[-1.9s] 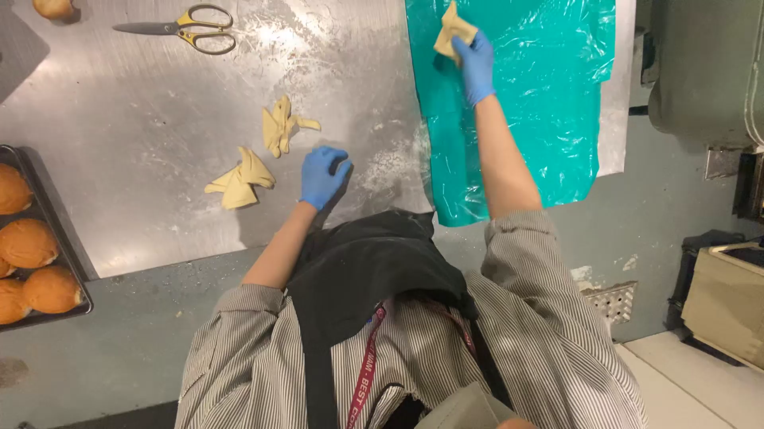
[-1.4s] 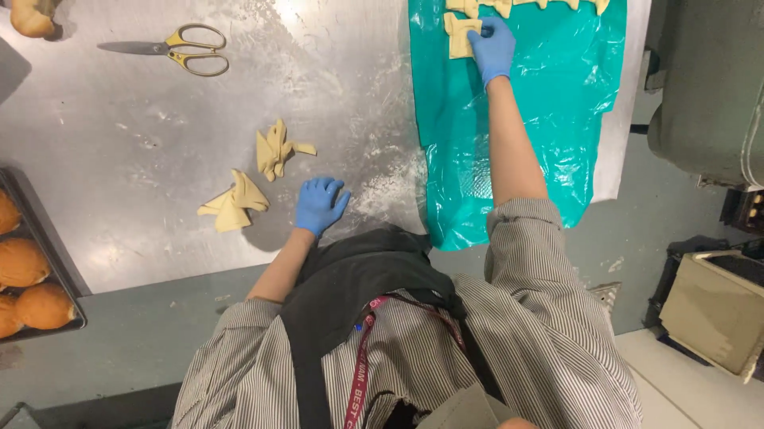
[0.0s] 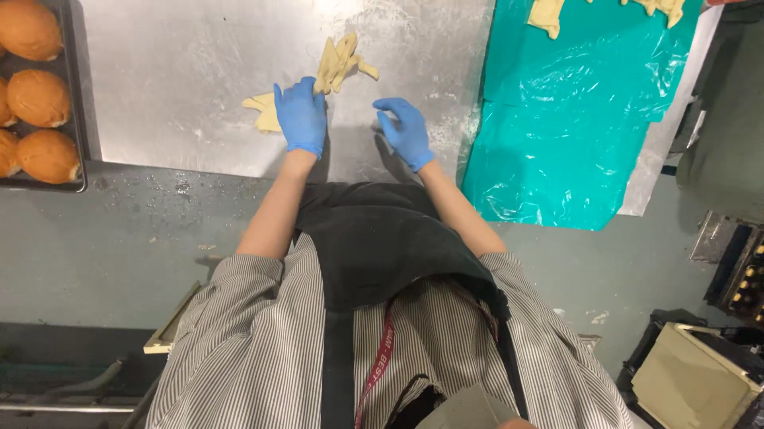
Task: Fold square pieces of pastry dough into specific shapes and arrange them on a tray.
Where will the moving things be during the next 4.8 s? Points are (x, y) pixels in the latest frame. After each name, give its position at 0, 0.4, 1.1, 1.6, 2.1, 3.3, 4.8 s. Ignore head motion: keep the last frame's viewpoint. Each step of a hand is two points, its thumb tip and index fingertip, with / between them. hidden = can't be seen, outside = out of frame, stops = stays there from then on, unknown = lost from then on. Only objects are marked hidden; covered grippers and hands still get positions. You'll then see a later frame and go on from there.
pale yellow pastry dough piece: hidden hidden (394, 90) (396, 85) (384, 96) (391, 90) (386, 115)
left hand: (323, 90)/(317, 83) (317, 87)/(310, 83) (383, 94)/(384, 85) (384, 94)/(385, 85) (387, 96)/(377, 83) (384, 96)/(380, 78) (375, 110)/(364, 102)
right hand: (381, 112)/(379, 99) (371, 116)/(368, 106) (402, 102)/(400, 91) (395, 101)/(399, 89) (402, 97)/(399, 92) (388, 103)/(389, 95) (399, 119)/(404, 92)

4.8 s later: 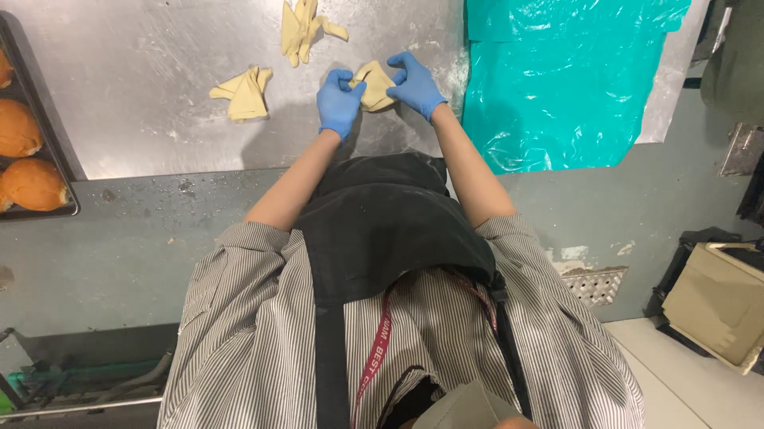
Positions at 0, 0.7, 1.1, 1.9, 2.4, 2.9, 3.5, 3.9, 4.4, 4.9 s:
left hand: (363, 83)/(350, 76) (367, 76)/(364, 48) (370, 76)/(372, 63) (380, 72)/(374, 57) (371, 63)/(368, 51) (374, 68)/(372, 61) (374, 69)/(369, 59) (373, 104)/(372, 93) (386, 93)/(382, 89) (375, 79)/(367, 71)
right hand: (390, 89)/(391, 58) (377, 82)/(384, 44) (387, 79)/(390, 76) (387, 73)/(393, 61) (386, 70)/(389, 52) (384, 68)/(382, 39) (387, 65)/(390, 40) (397, 90)/(399, 77) (390, 98)/(394, 91) (390, 80)/(396, 67)

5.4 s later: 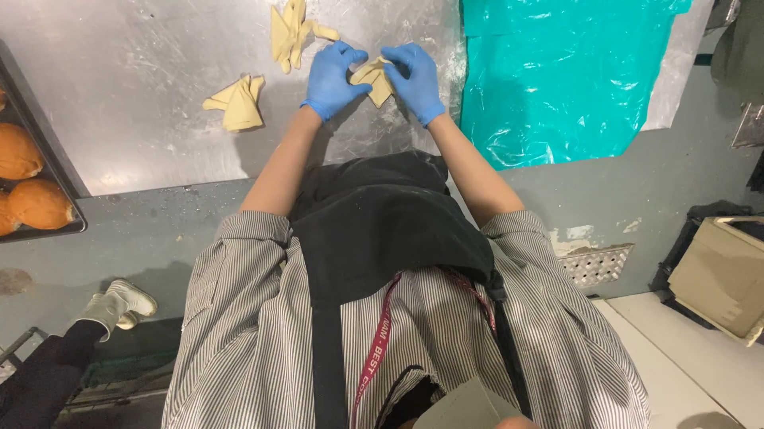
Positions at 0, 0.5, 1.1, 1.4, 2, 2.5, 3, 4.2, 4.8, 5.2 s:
pale yellow pastry dough piece: (375, 81) (379, 77) (377, 84) (380, 82) (374, 85) (375, 84) (372, 91) outside outside outside
left hand: (370, 89)/(365, 56) (372, 104)/(375, 93) (382, 114)/(379, 100) (385, 111)/(388, 88) (374, 117)/(378, 97) (367, 115)/(368, 87) (362, 90)/(362, 58) (432, 24)/(425, 10) (428, 49)/(417, 42) (429, 45)/(418, 37)
right hand: (386, 65)/(386, 50) (385, 110)/(379, 102) (394, 78)/(403, 76) (399, 84)/(407, 74) (394, 95)/(397, 74) (377, 122)/(372, 95) (386, 109)/(386, 77) outside outside outside

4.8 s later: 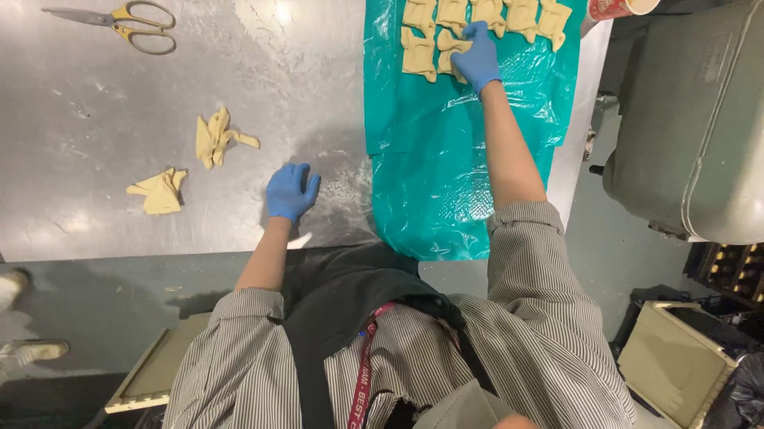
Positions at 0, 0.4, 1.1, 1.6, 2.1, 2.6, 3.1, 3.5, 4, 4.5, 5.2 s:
pale yellow pastry dough piece: (452, 56) (452, 53) (441, 54) (353, 120) (353, 120) (353, 120) (353, 120) (353, 120) (353, 120) hidden hidden
pale yellow pastry dough piece: (162, 194) (162, 194) (162, 194) (162, 194) (211, 155) (210, 131) (304, 111) (305, 112) (302, 114) (304, 123) (309, 140)
left hand: (317, 176)/(308, 170) (317, 175)/(307, 167) (317, 177)/(306, 170) (315, 181)/(306, 176) (196, 192)/(158, 177) (161, 164)/(165, 156) (241, 167)/(251, 149) (241, 168)/(246, 150) (248, 174)/(243, 153) (237, 165)/(240, 149) (266, 168)/(262, 145)
right hand: (453, 50)/(469, 28) (459, 45)/(485, 30) (449, 43)/(476, 28) (381, 106)/(402, 82) (341, 148)/(351, 127) (314, 158)/(313, 147) (246, 181)/(252, 169) (249, 178)/(256, 166) (256, 174)/(260, 165) (279, 159)/(280, 148) (292, 167)/(297, 147)

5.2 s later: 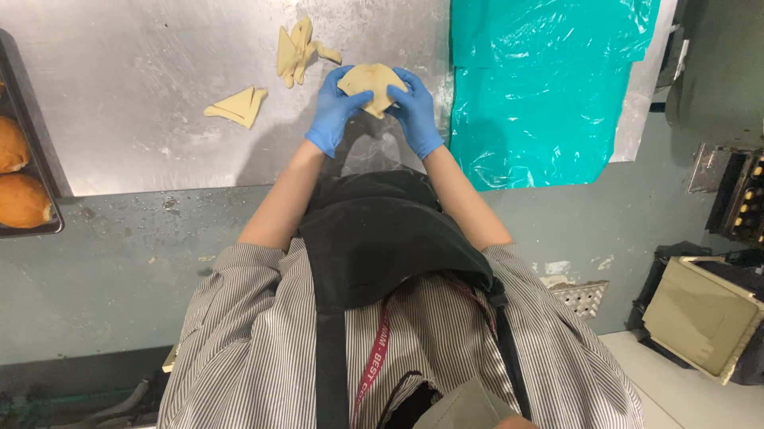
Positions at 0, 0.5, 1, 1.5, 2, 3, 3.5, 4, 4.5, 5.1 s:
pale yellow pastry dough piece: (372, 87) (369, 106) stops
left hand: (364, 91)/(356, 69) (367, 118)/(352, 88) (363, 97)/(354, 90) (365, 94)/(359, 91) (358, 124)/(358, 119) (364, 110)/(360, 108) (366, 129)/(364, 123) (363, 110)/(361, 106) (364, 99)/(358, 97) (363, 126)/(364, 96)
right hand: (392, 89)/(394, 70) (374, 125)/(384, 98) (378, 96)/(384, 87) (372, 95)/(374, 78) (377, 128)/(370, 120) (370, 113)/(374, 104) (373, 134)/(377, 111) (377, 112)/(380, 105) (372, 96)/(379, 93) (372, 136)/(376, 104)

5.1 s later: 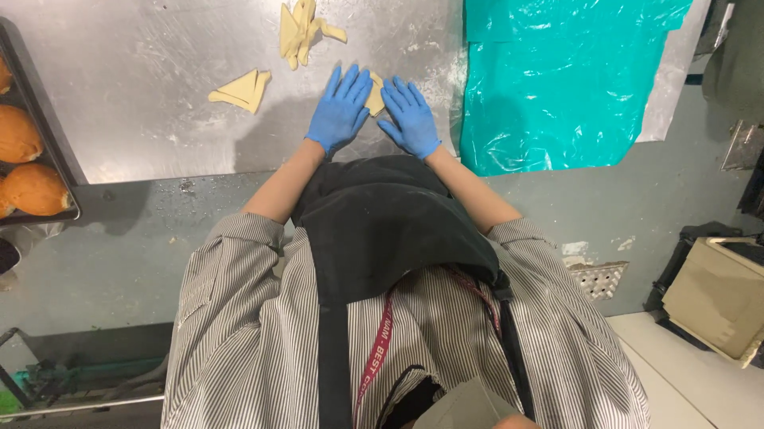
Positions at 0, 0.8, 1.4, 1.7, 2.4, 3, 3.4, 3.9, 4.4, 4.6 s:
pale yellow pastry dough piece: (375, 94) (383, 91) (451, 21) outside outside outside outside outside hidden hidden
pale yellow pastry dough piece: (243, 91) (243, 91) (243, 91) (243, 91) (243, 91) (243, 91) (274, 82) (309, 95) (378, 69) (383, 68)
left hand: (369, 113)/(369, 82) (378, 89)/(370, 72) (342, 38)/(351, 44) (404, 65)/(392, 80) (404, 60)/(388, 78) (370, 72)/(367, 76) (278, 89)/(260, 76) (310, 107)/(302, 93) (367, 65)/(357, 59) (371, 66)/(375, 73)
right hand: (379, 123)/(382, 89) (387, 102)/(395, 70) (454, 28)/(451, 9) outside outside (456, 29)/outside (417, 56)/(420, 36) (383, 77)/(380, 65) (385, 69)/(384, 55) (380, 74)/(386, 54)

